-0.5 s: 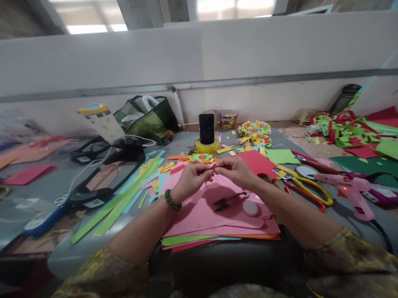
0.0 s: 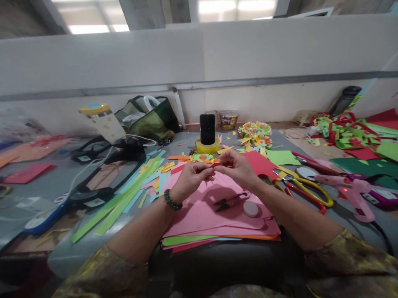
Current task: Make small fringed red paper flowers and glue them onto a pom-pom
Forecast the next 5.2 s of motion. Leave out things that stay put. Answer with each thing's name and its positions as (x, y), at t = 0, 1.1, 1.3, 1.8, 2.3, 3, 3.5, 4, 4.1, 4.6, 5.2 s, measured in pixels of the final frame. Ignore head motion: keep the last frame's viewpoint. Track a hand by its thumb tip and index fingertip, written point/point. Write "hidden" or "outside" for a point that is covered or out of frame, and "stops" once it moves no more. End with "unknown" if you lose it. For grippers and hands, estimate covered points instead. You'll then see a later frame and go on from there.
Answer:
small folded red paper piece: (213, 166) (208, 164) (205, 159) (208, 162) (208, 164) (209, 163) (210, 165) stops
black thread snips: (228, 202) (228, 202) (225, 203) (232, 153) (225, 157) (217, 164) (217, 165) (217, 166) (218, 166) (227, 159) (228, 160)
left hand: (219, 170)/(215, 175) (215, 167)/(208, 171) (212, 163)/(205, 165) (215, 165)/(207, 167) (217, 166)/(211, 168) (215, 165)/(214, 165) (215, 166)/(214, 166) (216, 168)/(215, 168) (216, 169)/(215, 169) (219, 173)/(213, 171) (218, 166)/(213, 170)
right hand: (214, 167)/(220, 161) (219, 184)/(221, 177) (234, 207)/(231, 202) (222, 160)/(222, 157) (224, 150)/(217, 165) (216, 161)/(227, 174) (215, 161)/(225, 175) (216, 163)/(228, 176) (216, 165)/(227, 177) (215, 167)/(217, 164) (216, 163)/(219, 162)

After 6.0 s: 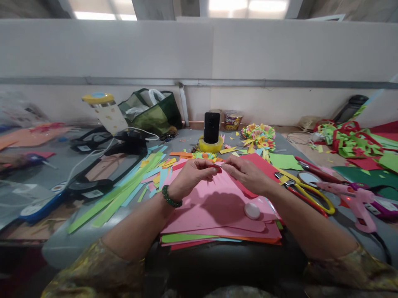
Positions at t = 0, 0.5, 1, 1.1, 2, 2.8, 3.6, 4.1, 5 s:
black thread snips: (223, 166) (224, 167) (229, 159) (229, 159) (223, 163) (233, 160) (230, 165) (233, 159) (239, 157)
left hand: (222, 171)/(219, 172) (221, 172)/(219, 173) (224, 178)/(217, 167) (225, 178)/(218, 163) (222, 166)/(218, 168) (223, 170)/(219, 172) (224, 172)/(221, 175) (225, 171)/(223, 174) (226, 169)/(221, 171)
right hand: (221, 165)/(226, 173) (222, 166)/(227, 173) (220, 170)/(225, 165) (220, 171)/(224, 164) (223, 160)/(228, 169) (217, 170)/(221, 160) (215, 172)/(222, 175) (220, 169)/(225, 171) (217, 169)/(226, 163)

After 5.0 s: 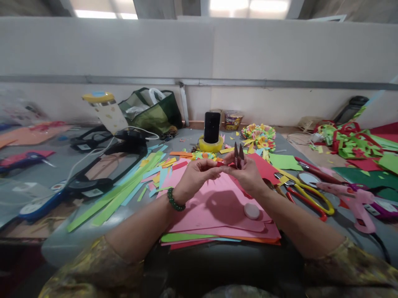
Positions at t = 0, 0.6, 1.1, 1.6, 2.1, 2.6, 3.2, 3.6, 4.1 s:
black thread snips: (239, 157) (237, 161) (228, 158) (225, 165) (225, 165) (225, 165) (232, 162) (231, 161) (230, 165)
left hand: (226, 169)/(221, 171) (224, 173)/(219, 178) (225, 167)/(218, 170) (223, 166)/(218, 169) (222, 167)/(220, 171) (223, 166)/(219, 171) (223, 167)/(218, 170) (223, 168)/(216, 168) (224, 181)/(220, 179)
right hand: (217, 168)/(226, 163) (218, 166)/(223, 165) (227, 154)/(226, 168) (224, 164)/(226, 171) (223, 164)/(227, 172) (223, 166)/(227, 173) (220, 169)/(225, 174) (219, 168)/(224, 174) (219, 170)/(228, 176)

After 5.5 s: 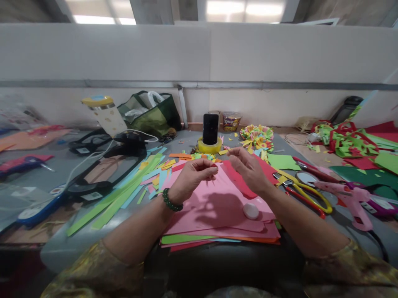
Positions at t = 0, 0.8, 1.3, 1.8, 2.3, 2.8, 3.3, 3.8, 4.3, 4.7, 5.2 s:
black thread snips: (229, 151) (232, 160) (221, 164) (220, 168) stops
right hand: (226, 158)/(226, 162) (215, 166)/(218, 170) (222, 160)/(227, 173) (219, 163)/(224, 176) (218, 164)/(225, 175) (218, 164)/(224, 176) (217, 164)/(224, 176) (218, 166)/(225, 176) (219, 166)/(227, 175) stops

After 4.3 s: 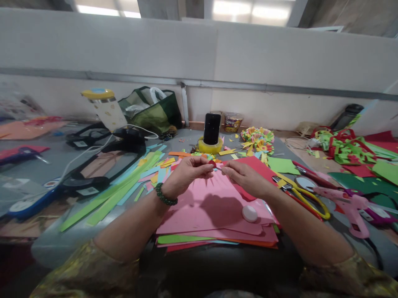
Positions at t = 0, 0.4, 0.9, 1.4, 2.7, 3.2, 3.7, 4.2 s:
black thread snips: (221, 169) (221, 169) (221, 169) (229, 164) (222, 171) stops

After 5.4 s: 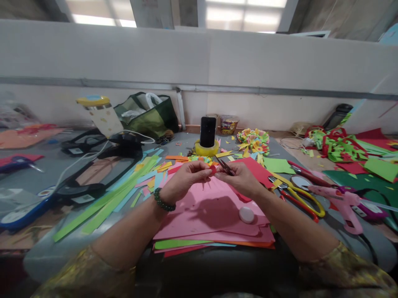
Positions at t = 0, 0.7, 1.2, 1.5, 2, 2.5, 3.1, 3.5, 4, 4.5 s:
black thread snips: (225, 167) (219, 167) (218, 167) (217, 167) (218, 167) (218, 167) (220, 172) (220, 176) stops
right hand: (212, 174)/(218, 178) (217, 165)/(217, 177) (215, 166)/(219, 179) (215, 167)/(219, 179) (215, 167)/(219, 180) (215, 168)/(219, 180) (217, 170)/(222, 183) (215, 173)/(223, 186) stops

